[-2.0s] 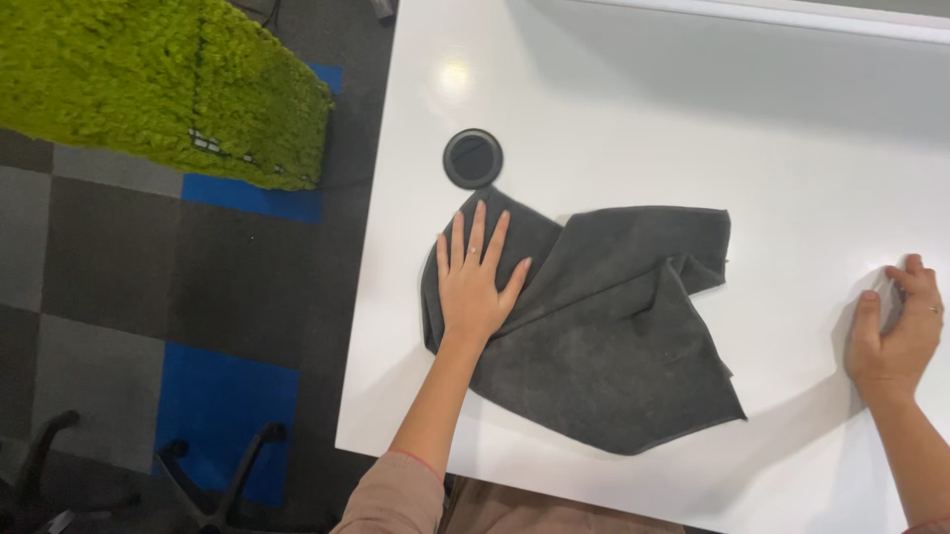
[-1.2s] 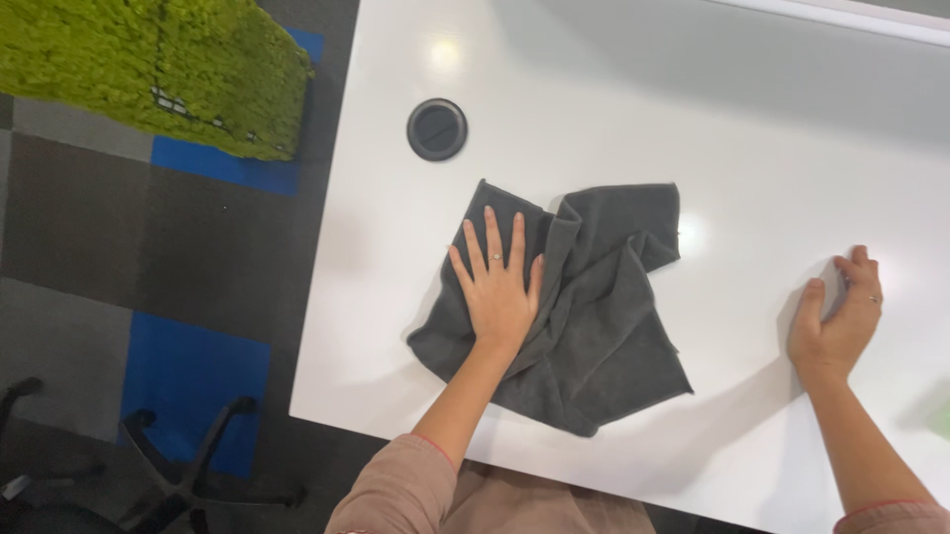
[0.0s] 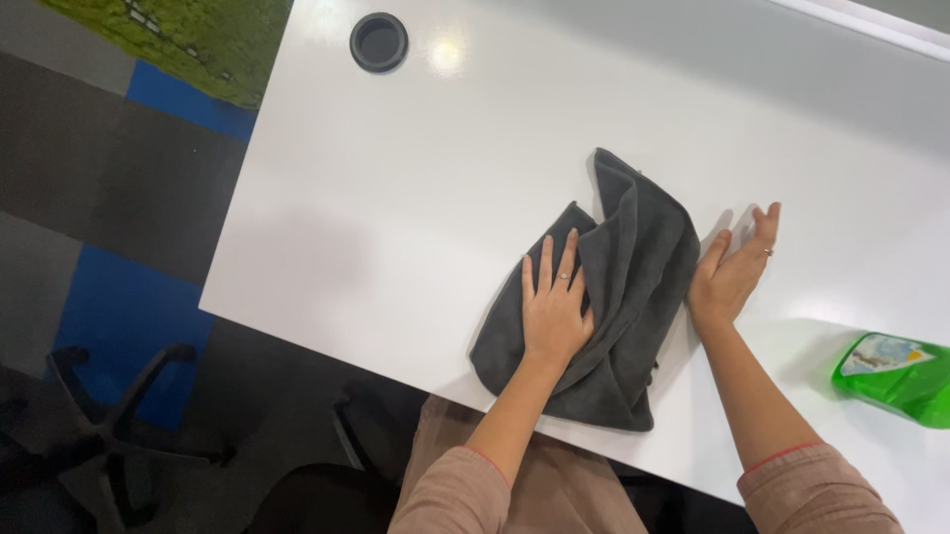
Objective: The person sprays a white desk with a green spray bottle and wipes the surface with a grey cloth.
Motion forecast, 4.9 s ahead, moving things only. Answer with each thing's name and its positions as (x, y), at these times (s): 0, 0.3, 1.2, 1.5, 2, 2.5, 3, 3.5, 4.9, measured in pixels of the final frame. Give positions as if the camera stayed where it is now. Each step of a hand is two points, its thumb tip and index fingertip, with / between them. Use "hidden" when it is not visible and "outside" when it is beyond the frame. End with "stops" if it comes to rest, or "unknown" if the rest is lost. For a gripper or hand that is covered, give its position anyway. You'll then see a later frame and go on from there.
grey cloth: (594, 304) (594, 292) (452, 273) (439, 284) (432, 299) (490, 306) (522, 320) (419, 265) (400, 258)
left hand: (595, 293)/(589, 255) (566, 288)/(562, 245) (403, 241)/(389, 194) (385, 277)/(366, 228) (395, 306)/(376, 254) (494, 326)/(484, 294) (495, 328)/(502, 306) (348, 184)/(332, 148) (515, 295)/(525, 246)
right hand: (726, 235)/(760, 210) (733, 244)/(758, 216) (677, 318)/(692, 306) (680, 313)/(695, 300) (680, 308)/(696, 295) (674, 306)/(691, 292) (681, 304)/(695, 291) (684, 308)/(699, 292) (668, 308)/(686, 294)

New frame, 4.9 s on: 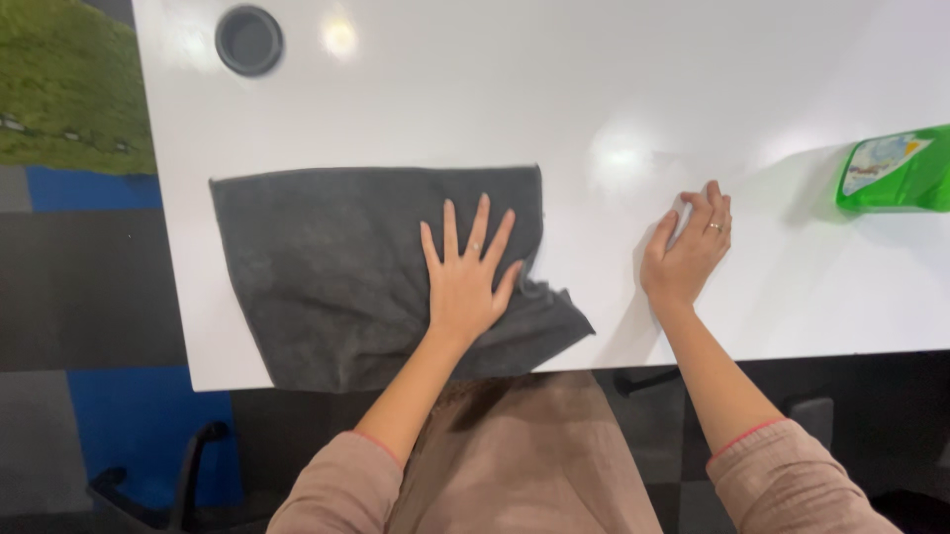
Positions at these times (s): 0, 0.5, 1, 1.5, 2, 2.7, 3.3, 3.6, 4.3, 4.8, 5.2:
grey cloth: (389, 273) (400, 303) (416, 276) (409, 168) (409, 200) (405, 288) (416, 248) (405, 205) (398, 165) (383, 91) (369, 30)
left hand: (518, 264)/(509, 212) (539, 334)/(530, 285) (546, 231)/(524, 174) (511, 56)/outside (531, 146)/(510, 91) (530, 325)/(513, 277) (528, 216)/(510, 161) (517, 127)/(497, 66) (511, 78)/(490, 20) outside outside
right hand: (671, 217)/(684, 196) (678, 213)/(689, 193) (679, 211)/(691, 191) (674, 205)/(687, 184) (678, 203)/(691, 183) (674, 215)/(685, 197) (668, 197)/(683, 176) (662, 164)/(681, 143) (655, 50)/(688, 11) (652, 35)/outside (646, 36)/outside

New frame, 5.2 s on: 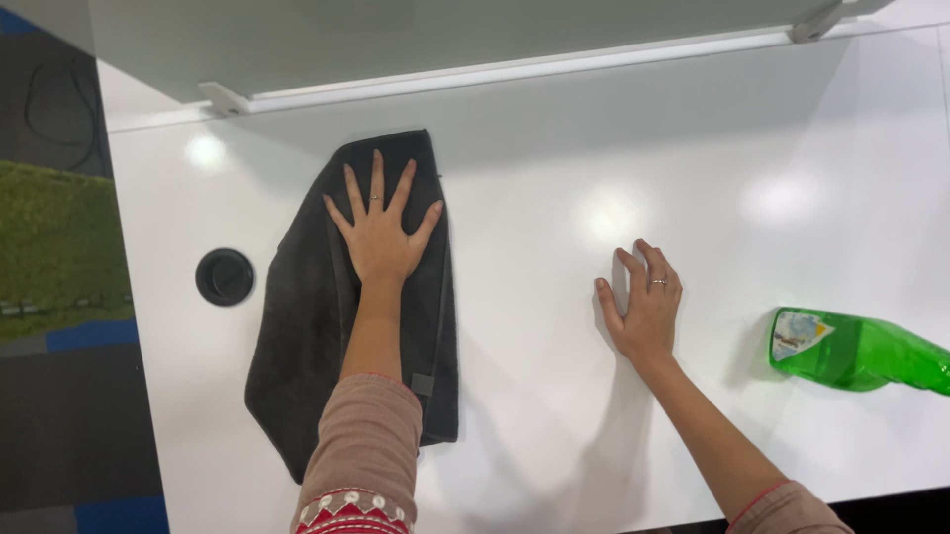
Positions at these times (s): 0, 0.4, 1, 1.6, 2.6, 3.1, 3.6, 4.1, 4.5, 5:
grey cloth: (359, 304) (356, 291) (368, 285) (359, 286) (348, 289) (345, 288) (346, 287) (349, 285) stops
green spray bottle: (867, 352) (867, 352) (881, 309) (761, 283) (601, 309) (593, 307) (622, 349) (649, 455) (687, 388) (704, 418)
left hand: (440, 207)/(411, 162) (434, 196)/(403, 152) (435, 180)/(403, 137) (424, 180)/(392, 138) stops
right hand: (602, 284)/(622, 252) (643, 290)/(666, 263) (902, 297)/outside (748, 258)/(789, 230) (554, 287)/(546, 249) (547, 272)/(555, 259) (574, 323)/(571, 292) (598, 437)/(607, 422) (644, 363)/(642, 334) (652, 384)/(665, 341)

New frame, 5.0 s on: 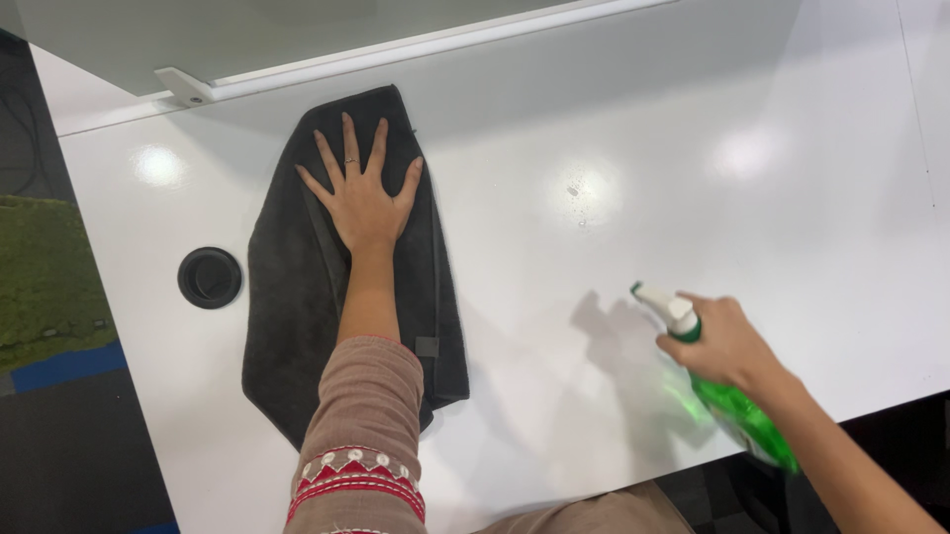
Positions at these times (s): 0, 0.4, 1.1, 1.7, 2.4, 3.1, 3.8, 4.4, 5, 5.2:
grey cloth: (353, 267) (352, 267) (354, 267) (354, 261) (347, 272) (317, 275) (308, 282) (304, 288) (301, 295) (302, 298)
green spray bottle: (715, 378) (720, 387) (713, 364) (735, 427) (762, 295) (799, 107) (851, 106) (841, 126) stops
left hand: (420, 164)/(382, 121) (421, 163)/(382, 120) (419, 161)/(381, 119) (419, 161)/(381, 119) (408, 154)/(370, 112) (393, 159)/(355, 117) (386, 163)/(349, 123) (385, 166)/(349, 125) (382, 177)/(347, 135) (380, 178)/(344, 136)
right hand: (663, 343)/(672, 301) (671, 343)/(674, 324) (668, 337)/(662, 321) (682, 406)/(689, 393) (711, 277)/(715, 243) (808, 76)/(830, 55) (791, 139)/(851, 108) (661, 206)/(679, 188) (689, 130)/(687, 111) (698, 133)/(690, 117)

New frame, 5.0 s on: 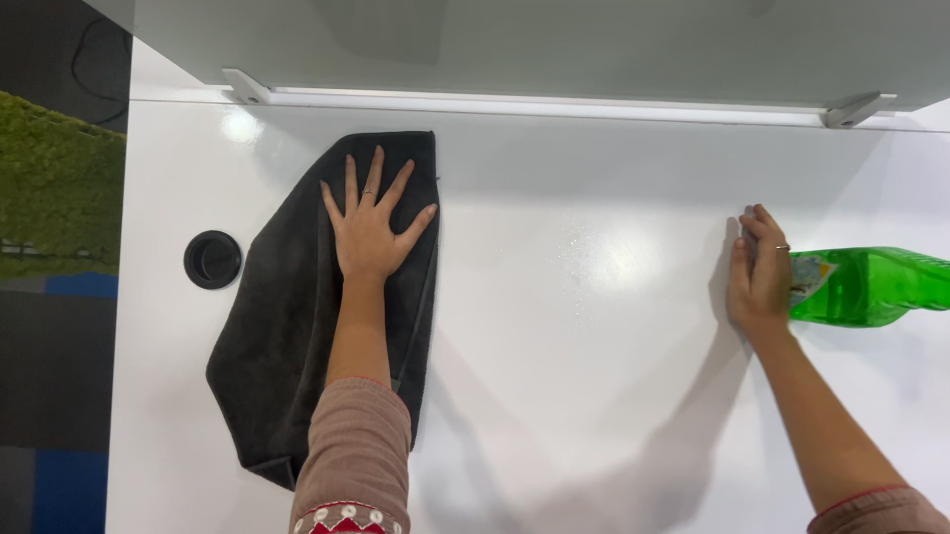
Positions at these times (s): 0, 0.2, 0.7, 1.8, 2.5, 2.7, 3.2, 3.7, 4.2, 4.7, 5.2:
grey cloth: (330, 304) (329, 308) (336, 304) (472, 273) (382, 262) (377, 253) (422, 257) (473, 253) (491, 266) (465, 258) (403, 250)
left hand: (434, 211)/(411, 164) (432, 212)/(409, 164) (447, 195)/(416, 153) (616, 209)/(601, 154) (441, 179)/(421, 130) (413, 158)/(408, 123) (546, 163)/(535, 123) (627, 185)/(618, 143) (644, 221)/(638, 177) (582, 160)/(564, 115) (453, 171)/(436, 130)
right hand: (742, 240)/(743, 221) (750, 245)/(746, 227) (747, 246)/(750, 217) (759, 246)/(755, 218) (753, 249)/(751, 223) (750, 245)/(747, 219) (740, 238)/(739, 214) (732, 234)/(730, 212) (729, 233)/(726, 210) stops

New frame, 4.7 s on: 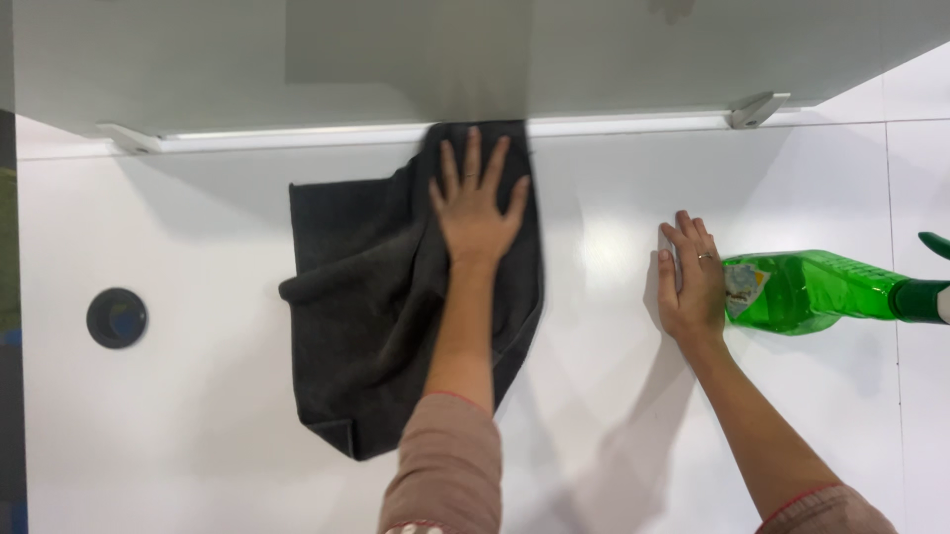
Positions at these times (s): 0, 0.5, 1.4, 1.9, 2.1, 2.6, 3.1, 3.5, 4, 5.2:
grey cloth: (416, 289) (351, 287) (442, 306) (480, 361) (481, 354) (476, 325) (484, 354) (494, 377) (441, 374) hidden
left hand: (525, 183)/(503, 138) (396, 202)/(375, 162) (587, 261)/(568, 216) (610, 360)/(596, 315) (607, 341)/(592, 297) (587, 246)/(568, 205) (606, 324)/(582, 283) (622, 379)/(602, 333) (523, 366)/(504, 322) unknown
right hand: (669, 252)/(664, 228) (668, 249)/(664, 227) (684, 250)/(681, 224) (686, 245)/(682, 220) (698, 264)/(686, 244) (705, 400)/(716, 369) (710, 397)/(721, 367) (714, 394)/(725, 366) (716, 399)/(726, 369) (710, 384)/(723, 356)

